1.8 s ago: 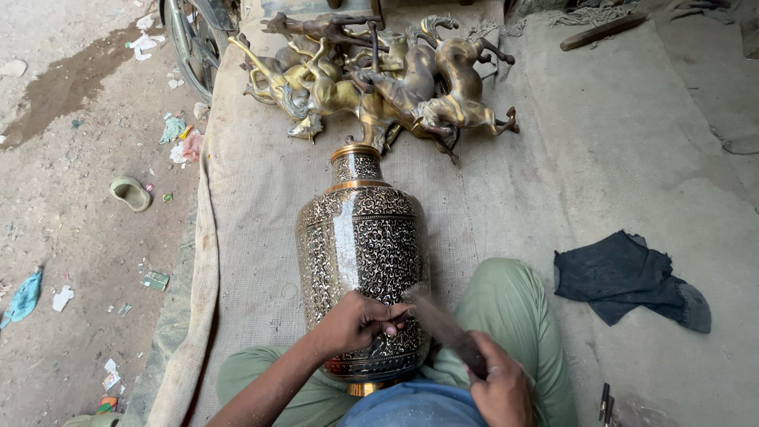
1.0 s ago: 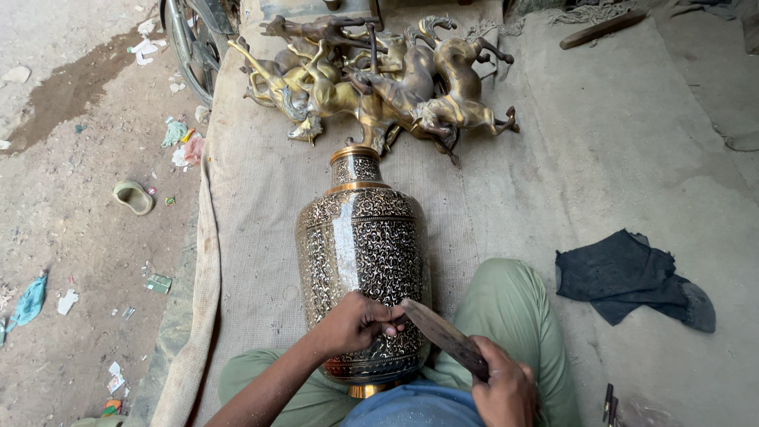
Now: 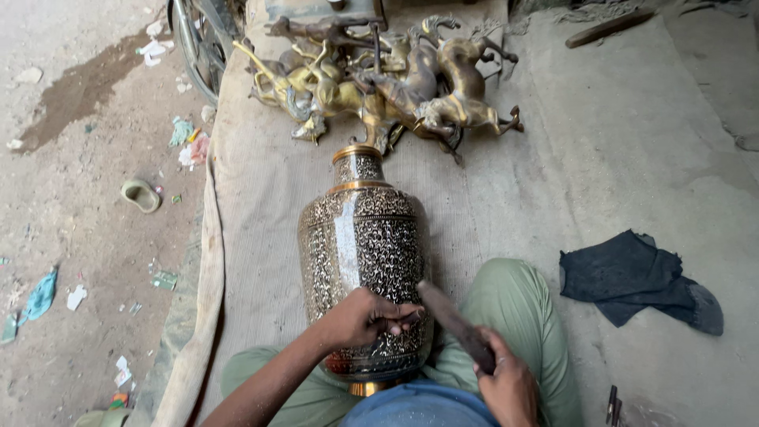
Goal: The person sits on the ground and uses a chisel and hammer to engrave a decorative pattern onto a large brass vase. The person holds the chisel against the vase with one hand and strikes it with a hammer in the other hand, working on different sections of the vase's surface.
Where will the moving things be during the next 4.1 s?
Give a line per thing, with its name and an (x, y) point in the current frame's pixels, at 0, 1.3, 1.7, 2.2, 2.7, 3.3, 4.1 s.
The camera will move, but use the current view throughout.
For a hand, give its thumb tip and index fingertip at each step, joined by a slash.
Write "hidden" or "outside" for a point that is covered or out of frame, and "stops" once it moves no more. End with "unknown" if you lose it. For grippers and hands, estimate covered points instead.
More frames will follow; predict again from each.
wooden striking stick (hammer): (458, 327) (462, 341) (481, 347) (448, 360) (493, 342) (486, 342) (497, 340)
small metal chisel: (413, 316) (400, 333) (401, 334) (393, 337) (403, 332) stops
left hand: (395, 326)/(419, 311) (377, 340)/(404, 331) (378, 339)/(405, 332) (377, 336)/(401, 335) (379, 336)/(404, 332) (384, 335)/(404, 332) (391, 338)/(406, 335)
right hand: (474, 364)/(478, 326) (457, 362)/(471, 330) (459, 375)/(464, 340) (464, 380)/(464, 348) (458, 370)/(466, 338) (458, 364)/(466, 331) (463, 351)/(480, 324)

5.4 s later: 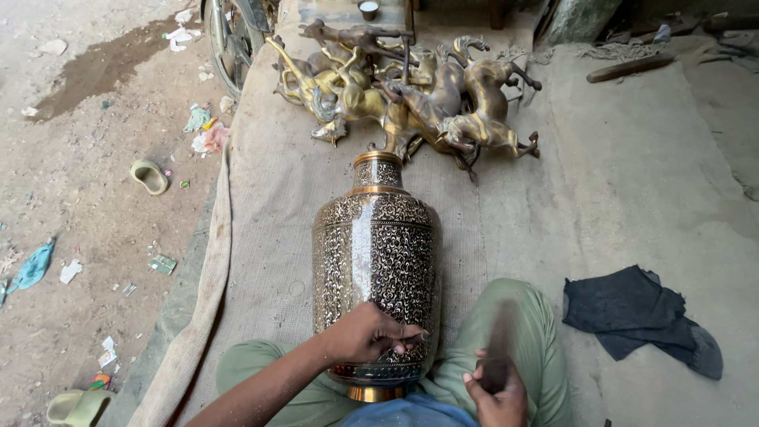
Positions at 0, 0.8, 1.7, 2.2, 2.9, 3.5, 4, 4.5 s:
wooden striking stick (hammer): (499, 349) (489, 353) (480, 354) (513, 346) (487, 352) (455, 349) (464, 354) (470, 359)
small metal chisel: (419, 337) (419, 334) (420, 335) (418, 335) (410, 350) (409, 346) stops
left hand: (392, 340)/(420, 334) (393, 340)/(420, 333) (394, 339)/(423, 333) (394, 342)/(421, 334) (382, 357)/(413, 348) (382, 353)/(412, 344) stops

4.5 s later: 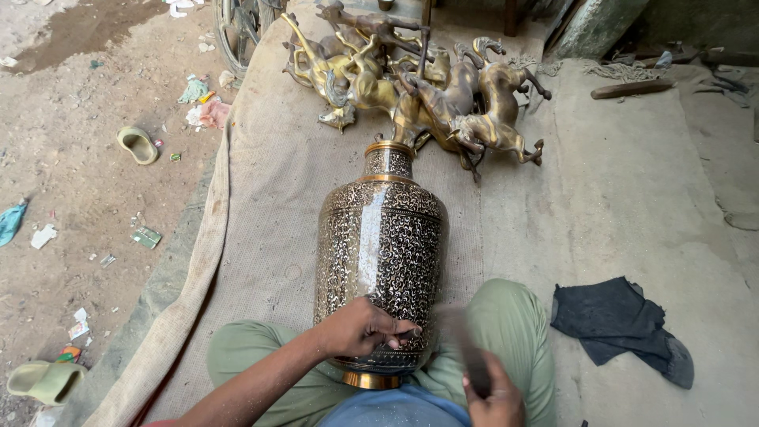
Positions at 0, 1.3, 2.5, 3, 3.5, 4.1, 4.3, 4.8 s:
wooden striking stick (hammer): (467, 352) (450, 346) (474, 320) (453, 338) (471, 322) (464, 321) (460, 322) (473, 325)
right hand: (463, 375)/(479, 342) (463, 381)/(470, 348) (476, 351)/(484, 320) (479, 353)/(481, 321) (473, 355)/(479, 323) (468, 355)/(477, 324) stops

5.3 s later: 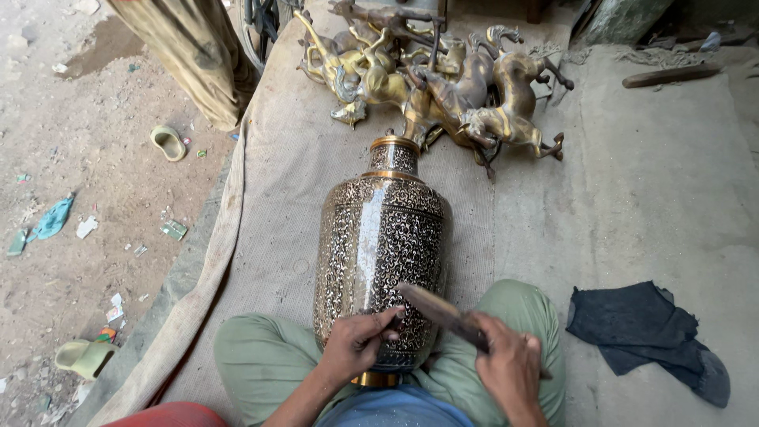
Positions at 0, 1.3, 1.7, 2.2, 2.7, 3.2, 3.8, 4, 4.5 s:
wooden striking stick (hammer): (457, 323) (454, 309) (454, 305) (460, 290) (444, 312) (450, 299) (456, 299) (455, 261) (441, 271)
small metal chisel: (396, 318) (385, 324) (391, 314) (390, 314) (389, 320) (388, 311) (389, 317) (383, 309) (382, 310)
left hand: (384, 334)/(402, 307) (380, 331)/(393, 303) (380, 330)/(392, 302) (379, 331)/(393, 303) (378, 332)/(392, 306) (381, 327)/(388, 299) (381, 325)/(388, 299) (377, 325)/(381, 296) (377, 326)/(380, 297)
right hand: (476, 340)/(475, 310) (481, 312)/(470, 281) (476, 319)/(467, 284) (468, 321)/(464, 287) (468, 320)/(461, 288) (488, 316)/(464, 283) (488, 299)/(470, 273) (479, 282)/(467, 251) (470, 285)/(445, 259)

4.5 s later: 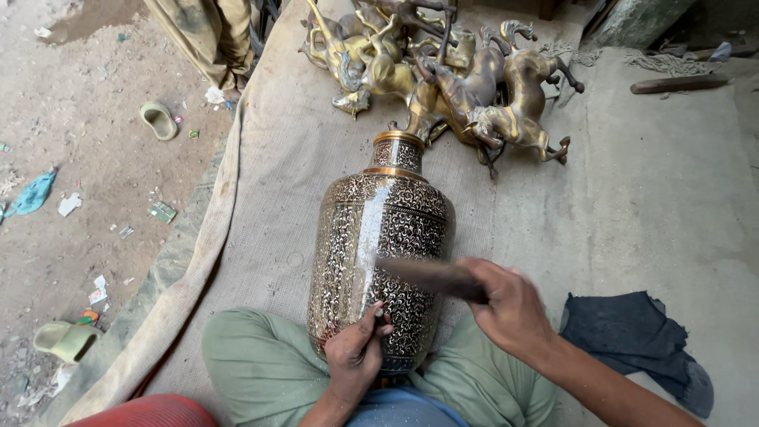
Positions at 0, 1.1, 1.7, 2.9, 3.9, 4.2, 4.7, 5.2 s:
wooden striking stick (hammer): (445, 279) (439, 304) (435, 309) (434, 318) (435, 315) (451, 286) (435, 319) (432, 313)
right hand: (473, 295)/(450, 266) (467, 311)/(447, 276) (466, 315)/(440, 281) (451, 349)/(460, 315) (458, 324)/(450, 290) (457, 327)/(453, 292) (461, 333)/(457, 295) (460, 335)/(451, 307)

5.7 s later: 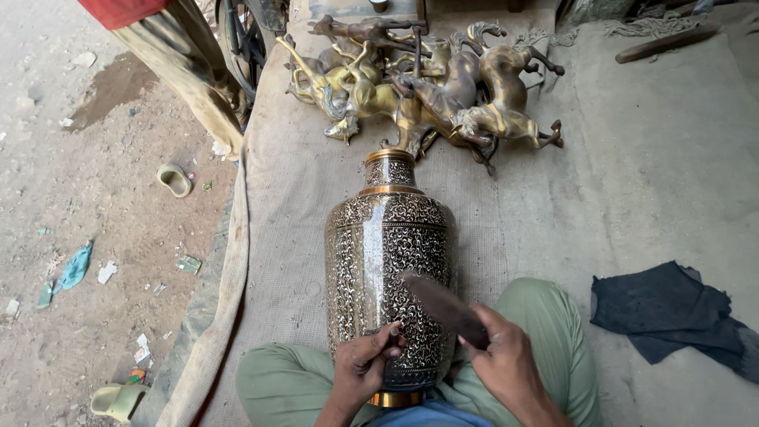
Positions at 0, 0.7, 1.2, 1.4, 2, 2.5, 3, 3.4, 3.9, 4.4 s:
wooden striking stick (hammer): (448, 310) (481, 278) (457, 279) (444, 312) (440, 276) (442, 303) (439, 289) (440, 289) (445, 311) (462, 293)
left hand: (391, 346)/(399, 326) (392, 343)/(398, 319) (393, 338)/(396, 311) (392, 339)/(399, 312) (392, 337)/(391, 312) (392, 337)/(391, 314) (392, 337)/(394, 317) (391, 337)/(394, 317) (390, 336)/(395, 315) (392, 338)/(396, 310)
right hand: (471, 342)/(465, 309) (463, 324)/(462, 296) (471, 311)/(467, 278) (462, 319)/(451, 293) (462, 308)/(447, 276) (464, 309)/(446, 277) (466, 318)/(453, 283) (466, 320)/(455, 291) (471, 320)/(455, 287) (489, 312)/(475, 278)

